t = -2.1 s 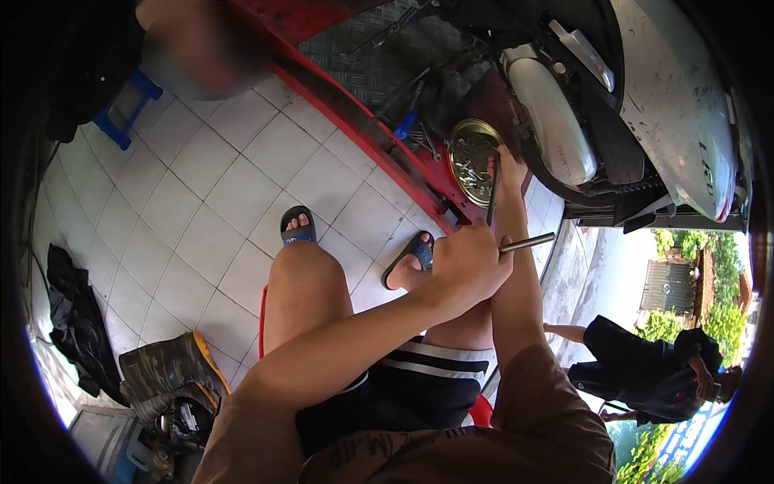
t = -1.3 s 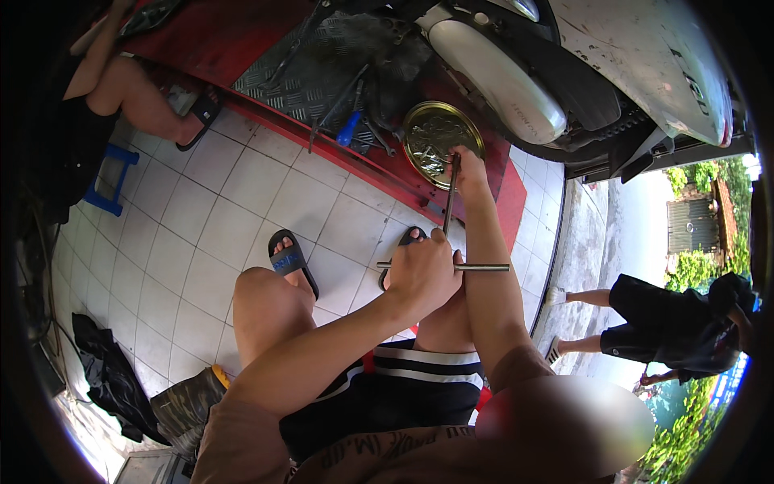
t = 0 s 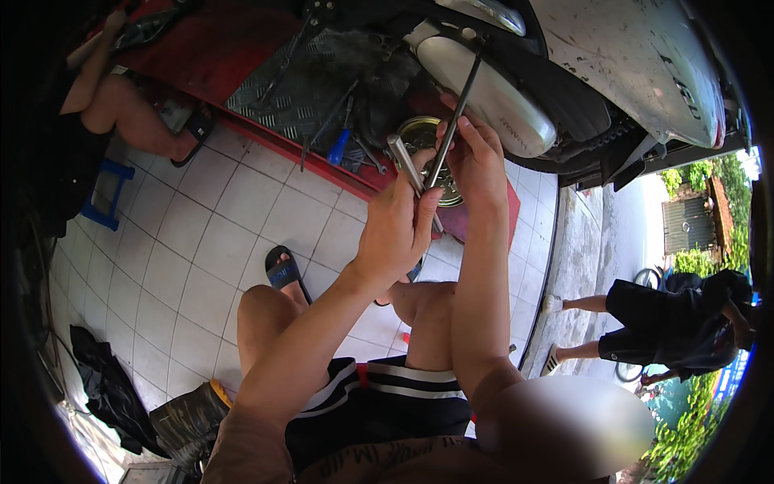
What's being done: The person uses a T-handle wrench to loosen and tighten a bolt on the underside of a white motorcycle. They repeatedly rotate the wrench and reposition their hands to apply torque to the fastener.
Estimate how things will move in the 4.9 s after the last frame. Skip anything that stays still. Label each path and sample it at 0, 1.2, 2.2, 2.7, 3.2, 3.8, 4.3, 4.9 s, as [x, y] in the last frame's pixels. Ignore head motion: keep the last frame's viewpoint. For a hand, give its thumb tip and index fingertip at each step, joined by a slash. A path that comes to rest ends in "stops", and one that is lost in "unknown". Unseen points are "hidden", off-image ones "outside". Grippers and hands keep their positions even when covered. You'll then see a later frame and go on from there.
metal T-handle wrench: [446, 143] [443, 133] [441, 125] [451, 126] [457, 129] [450, 134] stops
left hand: [436, 184]/[433, 154] [428, 179]/[398, 158] [433, 215]/[422, 171] [438, 243]/[420, 183] [445, 229]/[420, 165] [443, 228]/[418, 177] [455, 238]/[439, 179] [411, 208]/[406, 180]
right hand: [464, 116]/[447, 99] [454, 103]/[436, 112] [434, 139]/[405, 142] [459, 129]/[434, 138] [462, 125]/[442, 137] [465, 120]/[444, 129] [468, 121]/[446, 123] [463, 116]/[446, 119]

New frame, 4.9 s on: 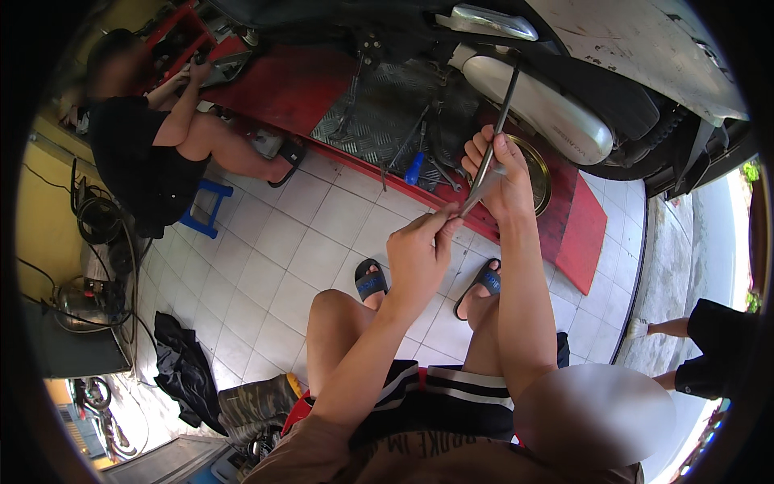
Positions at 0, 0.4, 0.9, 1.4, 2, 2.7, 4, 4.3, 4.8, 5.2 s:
left hand: [459, 219]/[454, 195] [457, 215]/[465, 184] [475, 224]/[474, 213] [491, 248]/[480, 205] [485, 241]/[481, 194] [480, 223]/[485, 204] [449, 219]/[442, 183] [468, 238]/[465, 220] [453, 211]/[420, 189] [467, 210]/[459, 204]
right hand: [498, 131]/[485, 136] [501, 131]/[487, 138] [486, 160]/[466, 171] [497, 141]/[478, 157] [502, 135]/[487, 147] [482, 161]/[468, 164] [469, 166]/[457, 174] [489, 157]/[477, 172] [499, 135]/[484, 156] [509, 75]/[518, 67]

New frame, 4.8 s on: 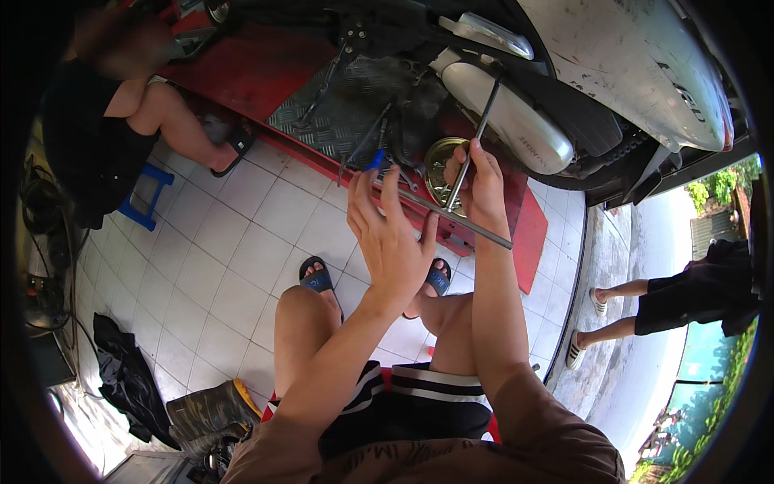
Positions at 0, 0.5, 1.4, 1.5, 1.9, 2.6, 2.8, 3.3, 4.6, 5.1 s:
metal T-handle wrench: [467, 163] [460, 163] [483, 263] [482, 264] [480, 264] [525, 223] [525, 210] [523, 197] [524, 184] [530, 194]
left hand: [427, 209]/[398, 185] [439, 209]/[430, 202] [494, 297]/[476, 303] [494, 300]/[476, 306] [491, 302]/[474, 306] [513, 275]/[504, 259] [518, 266]/[505, 249] [511, 245]/[493, 232] [488, 253]/[471, 195] [528, 267]/[498, 219]
right hand: [474, 138]/[457, 157] [484, 83]/[493, 76] [467, 198]/[466, 199] [464, 197]/[463, 199] [465, 192]/[459, 191] [541, 145]/[531, 130] [537, 139]/[528, 123] [536, 180]/[515, 175] [517, 197]/[495, 200] [526, 192]/[503, 201]

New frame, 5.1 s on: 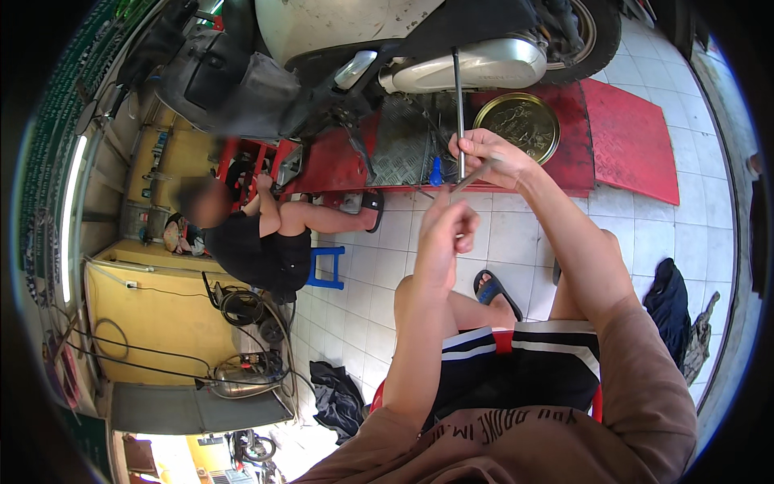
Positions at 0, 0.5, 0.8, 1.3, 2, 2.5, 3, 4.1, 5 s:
left hand: [474, 201]/[454, 173] [485, 219]/[453, 189] [477, 210]/[452, 173] [472, 204]/[454, 182] [461, 200]/[445, 181] [482, 186]/[492, 205] [493, 212]/[464, 179] [480, 204]/[483, 208] [443, 198]/[429, 181]
right hand: [460, 136]/[457, 155] [459, 132]/[456, 148] [466, 127]/[464, 139] [472, 118]/[464, 130] [464, 122]/[451, 127] [460, 156]/[454, 173] [452, 139]/[451, 160] [454, 125]/[457, 144] [446, 161]/[442, 173]

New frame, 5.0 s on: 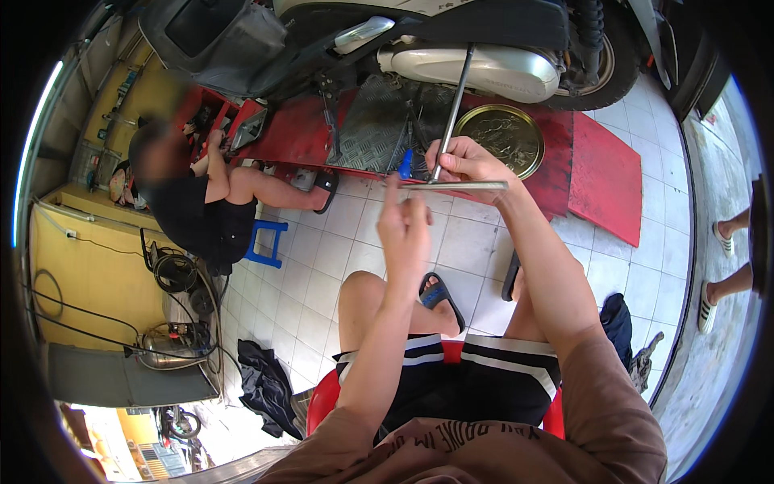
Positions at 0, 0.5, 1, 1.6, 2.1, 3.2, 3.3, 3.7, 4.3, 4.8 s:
left hand: [428, 194]/[413, 173] [466, 218]/[449, 186] [476, 201]/[477, 200] [460, 190]/[462, 209] [437, 189]/[410, 167] [468, 202]/[466, 222] [469, 195]/[474, 224] [444, 204]/[431, 184] [468, 218]/[437, 180] [474, 232]/[448, 193]
right hand: [442, 156]/[432, 167] [449, 136]/[442, 153] [454, 128]/[449, 142] [454, 131]/[450, 144] [448, 145]/[441, 159] [457, 127]/[451, 143] [451, 149]/[446, 161] [445, 146]/[440, 161] [452, 128]/[449, 146] [457, 120]/[449, 136]

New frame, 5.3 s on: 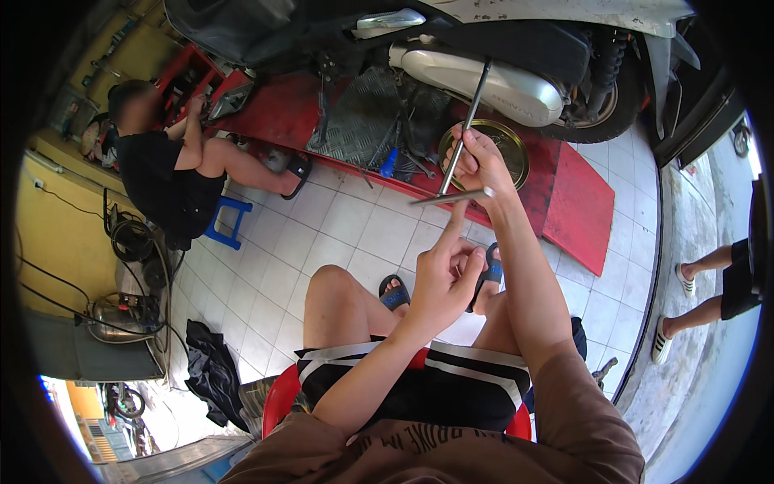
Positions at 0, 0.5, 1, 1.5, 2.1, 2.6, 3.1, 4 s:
metal T-handle wrench: [460, 146] [464, 147] [470, 150] [461, 149] [476, 159] [483, 168] [490, 221] [538, 200]
left hand: [474, 249]/[450, 200] [469, 232]/[467, 200] [442, 220]/[435, 205] [443, 213]/[434, 177] [460, 211]/[463, 223] [456, 215]/[452, 228] [464, 268]/[460, 268] [518, 240]/[509, 257]
right hand: [466, 128]/[453, 134] [474, 125]/[460, 131] [482, 124]/[468, 130] [475, 125]/[461, 127] [485, 99]/[501, 87] [497, 77]/[507, 63] [517, 154]/[516, 148] [557, 147]/[545, 141]

